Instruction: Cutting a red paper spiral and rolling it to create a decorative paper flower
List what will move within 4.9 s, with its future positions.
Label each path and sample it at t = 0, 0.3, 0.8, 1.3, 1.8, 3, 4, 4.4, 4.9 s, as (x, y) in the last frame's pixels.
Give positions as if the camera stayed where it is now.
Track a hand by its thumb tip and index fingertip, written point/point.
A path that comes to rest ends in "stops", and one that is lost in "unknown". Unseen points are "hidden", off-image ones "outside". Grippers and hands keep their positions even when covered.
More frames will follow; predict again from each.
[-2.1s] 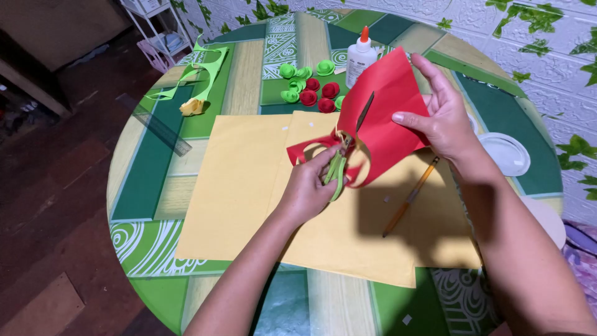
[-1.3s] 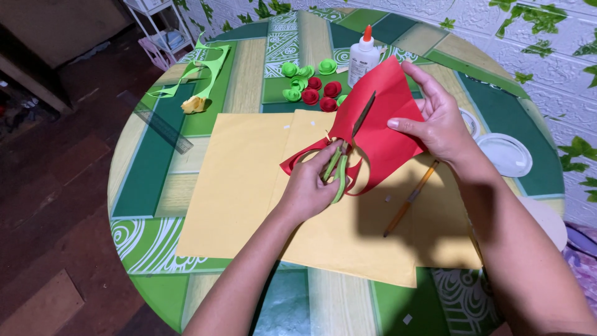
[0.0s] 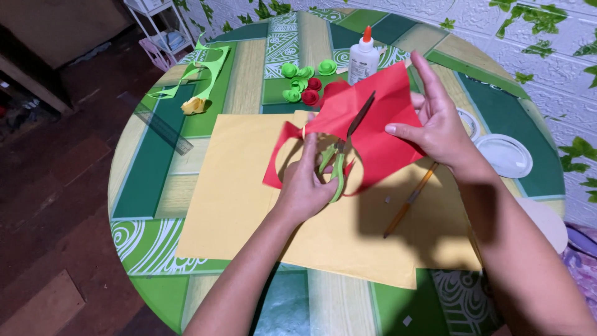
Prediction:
green-handled scissors: (341, 147) (340, 145) (339, 150) (340, 158) (341, 158) (335, 147) (323, 130) stops
red paper sheet: (373, 126) (374, 127) (374, 136) (369, 148) (368, 148) (374, 124) (359, 102) (359, 108) (364, 107)
left hand: (336, 180)/(316, 133) (331, 171)/(300, 112) (331, 181)/(320, 140) (331, 186)/(325, 168) (328, 183)/(330, 166) (325, 174)/(337, 159) (325, 166)/(304, 142) (329, 163)/(323, 151) (329, 161)/(327, 162)
right hand: (384, 130)/(413, 48) (392, 129)/(420, 71) (380, 141)/(382, 102) (378, 152)/(371, 108) (378, 152)/(370, 104) (393, 124)/(417, 57) (375, 120)/(381, 94) (371, 124)/(373, 99) (375, 121)/(376, 97)

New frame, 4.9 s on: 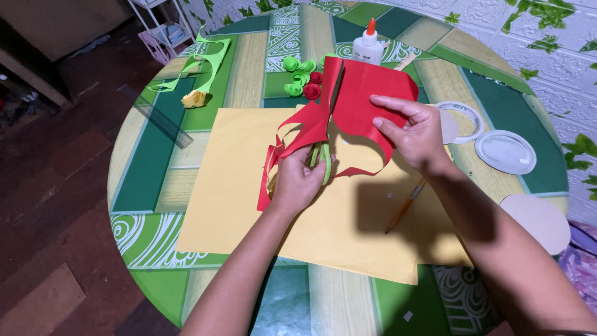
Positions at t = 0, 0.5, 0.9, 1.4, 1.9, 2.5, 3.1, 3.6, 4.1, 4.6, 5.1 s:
green-handled scissors: (326, 129) (328, 129) (329, 132) (329, 129) (328, 130) (325, 132) (326, 134) (327, 134) (331, 133) (354, 155) (283, 117)
red paper sheet: (366, 101) (372, 99) (372, 104) (373, 106) (372, 108) (372, 106) (375, 105) (378, 105) (376, 114) (398, 89) (384, 132)
left hand: (330, 156)/(328, 157) (323, 160)/(321, 144) (328, 170)/(325, 151) (322, 167)/(318, 150) (322, 162)/(320, 153) (332, 159)/(330, 159) (324, 165)/(321, 163) (321, 168)/(314, 168) (321, 167)/(317, 162) (352, 184)/(352, 155) (279, 150)/(270, 109)
right hand: (377, 116)/(378, 91) (383, 117)/(385, 91) (385, 120)/(383, 96) (385, 123)/(382, 96) (387, 123)/(384, 97) (384, 123)/(382, 96) (391, 122)/(388, 96) (395, 122)/(391, 92) (392, 127)/(387, 101) (418, 108)/(408, 82) (397, 143)/(393, 125)

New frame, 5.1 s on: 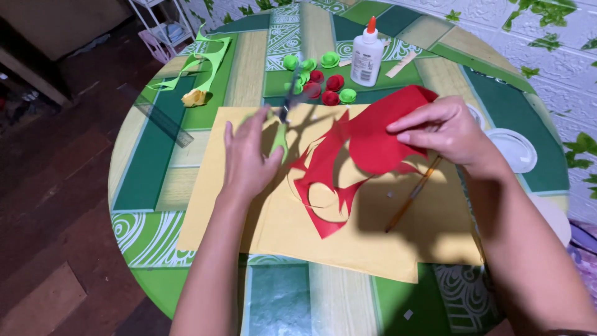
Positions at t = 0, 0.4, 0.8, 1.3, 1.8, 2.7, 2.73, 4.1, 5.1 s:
green-handled scissors: (284, 116) (310, 135) (315, 132) (320, 132) (321, 131) (321, 132) (321, 132) (322, 133) (334, 133)
red paper sheet: (384, 131) (386, 101) (374, 102) (366, 109) (366, 110) (370, 107) (370, 107) (374, 107) (391, 84)
left hand: (279, 149)/(270, 108) (299, 165)/(303, 122) (305, 171)/(310, 124) (317, 167)/(319, 123) (316, 164)/(314, 122) (308, 164)/(315, 126) (308, 164)/(315, 126) (306, 165)/(315, 133) (332, 162)/(329, 130)
right hand: (398, 141)/(393, 124) (409, 111)/(404, 87) (398, 113)/(390, 97) (387, 122)/(379, 108) (379, 126)/(376, 108) (384, 122)/(382, 102) (384, 122)/(382, 102) (386, 124)/(385, 103) (381, 107)/(394, 77)

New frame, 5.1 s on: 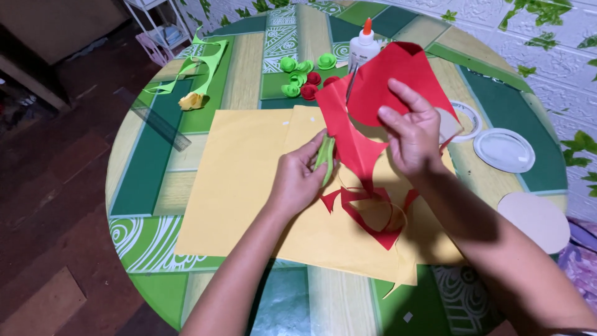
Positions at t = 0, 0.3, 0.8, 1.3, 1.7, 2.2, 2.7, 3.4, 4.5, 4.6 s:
green-handled scissors: (331, 135) (334, 134) (332, 133) (326, 133) (326, 133) (328, 133) (325, 133) (191, 139) (313, 137) (316, 136)
red paper sheet: (387, 86) (391, 84) (389, 91) (389, 92) (385, 98) (385, 96) (387, 93) (400, 81) (384, 100) (381, 100)
left hand: (330, 164)/(326, 133) (327, 170)/(324, 130) (332, 169)/(327, 127) (325, 170)/(323, 128) (329, 169)/(330, 128) (330, 166)/(332, 132) (326, 164)/(330, 136) (179, 157)/(176, 144) (301, 171)/(304, 136) (306, 171)/(308, 136)
right hand: (378, 109)/(391, 79) (375, 107)/(396, 73) (373, 119)/(391, 83) (376, 117)/(391, 81) (369, 123)/(381, 89) (367, 121)/(380, 85) (372, 120)/(384, 83) (385, 106)/(399, 70) (377, 125)/(391, 71) (377, 132)/(390, 76)

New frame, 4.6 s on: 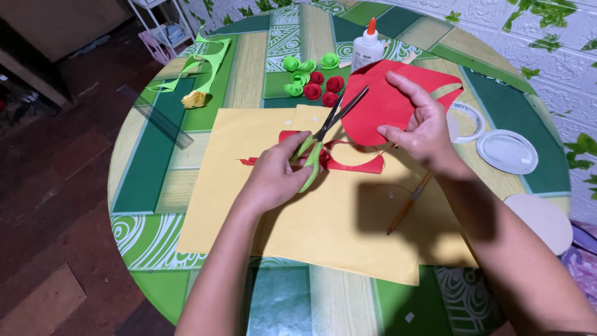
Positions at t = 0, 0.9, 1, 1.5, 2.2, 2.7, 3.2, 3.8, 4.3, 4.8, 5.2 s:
green-handled scissors: (320, 135) (321, 133) (321, 134) (323, 133) (324, 135) (327, 134) (326, 136) (327, 138) (324, 143) (328, 145) (326, 151)
red paper sheet: (385, 101) (378, 108) (378, 109) (379, 106) (381, 108) (376, 116) (376, 118) (375, 124) (375, 128) (374, 132) (373, 139)
left hand: (310, 170)/(311, 135) (311, 170)/(311, 132) (310, 169)/(310, 134) (310, 166)/(313, 130) (313, 166)/(318, 132) (314, 171)/(315, 132) (308, 172)/(314, 138) (313, 179)/(316, 137) (306, 177)/(317, 141) (306, 182)/(318, 143) (303, 185)/(316, 146)
right hand: (381, 132)/(394, 77) (379, 135)/(387, 82) (378, 133)/(386, 80) (378, 133)/(389, 80) (378, 134)/(378, 94) (376, 137)/(369, 104) (378, 141)/(367, 107) (379, 147)/(365, 117) (382, 153)/(365, 124) (380, 157)/(361, 133) (384, 165)/(360, 145)

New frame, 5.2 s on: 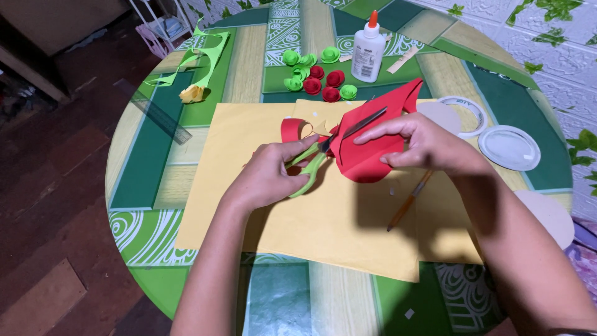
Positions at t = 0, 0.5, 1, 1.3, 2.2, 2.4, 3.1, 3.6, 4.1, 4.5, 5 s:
green-handled scissors: (326, 146) (327, 149) (325, 130) (331, 131) (332, 132) (331, 134) (333, 140) (333, 144) (334, 146) (325, 141) (329, 140)
red paper sheet: (373, 133) (373, 135) (375, 112) (374, 116) (376, 118) (378, 122) (377, 139) (379, 143) (378, 146) (375, 133) (376, 135)
left hand: (302, 180)/(315, 141) (301, 179)/(316, 148) (309, 168)/(317, 129) (316, 170)/(321, 124) (311, 169)/(320, 130) (308, 171)/(319, 133) (315, 178)/(325, 136) (311, 176)/(325, 140) (311, 178)/(326, 144) (303, 175)/(316, 140) (312, 178)/(323, 135)
right hand: (385, 160)/(360, 140) (387, 163)/(363, 146) (370, 132)/(373, 106) (369, 135)/(370, 108) (376, 136)/(374, 112) (378, 139)/(376, 116) (377, 149)/(369, 128) (380, 151)/(370, 133) (379, 155)/(365, 141) (383, 145)/(375, 130) (381, 145)/(372, 130)

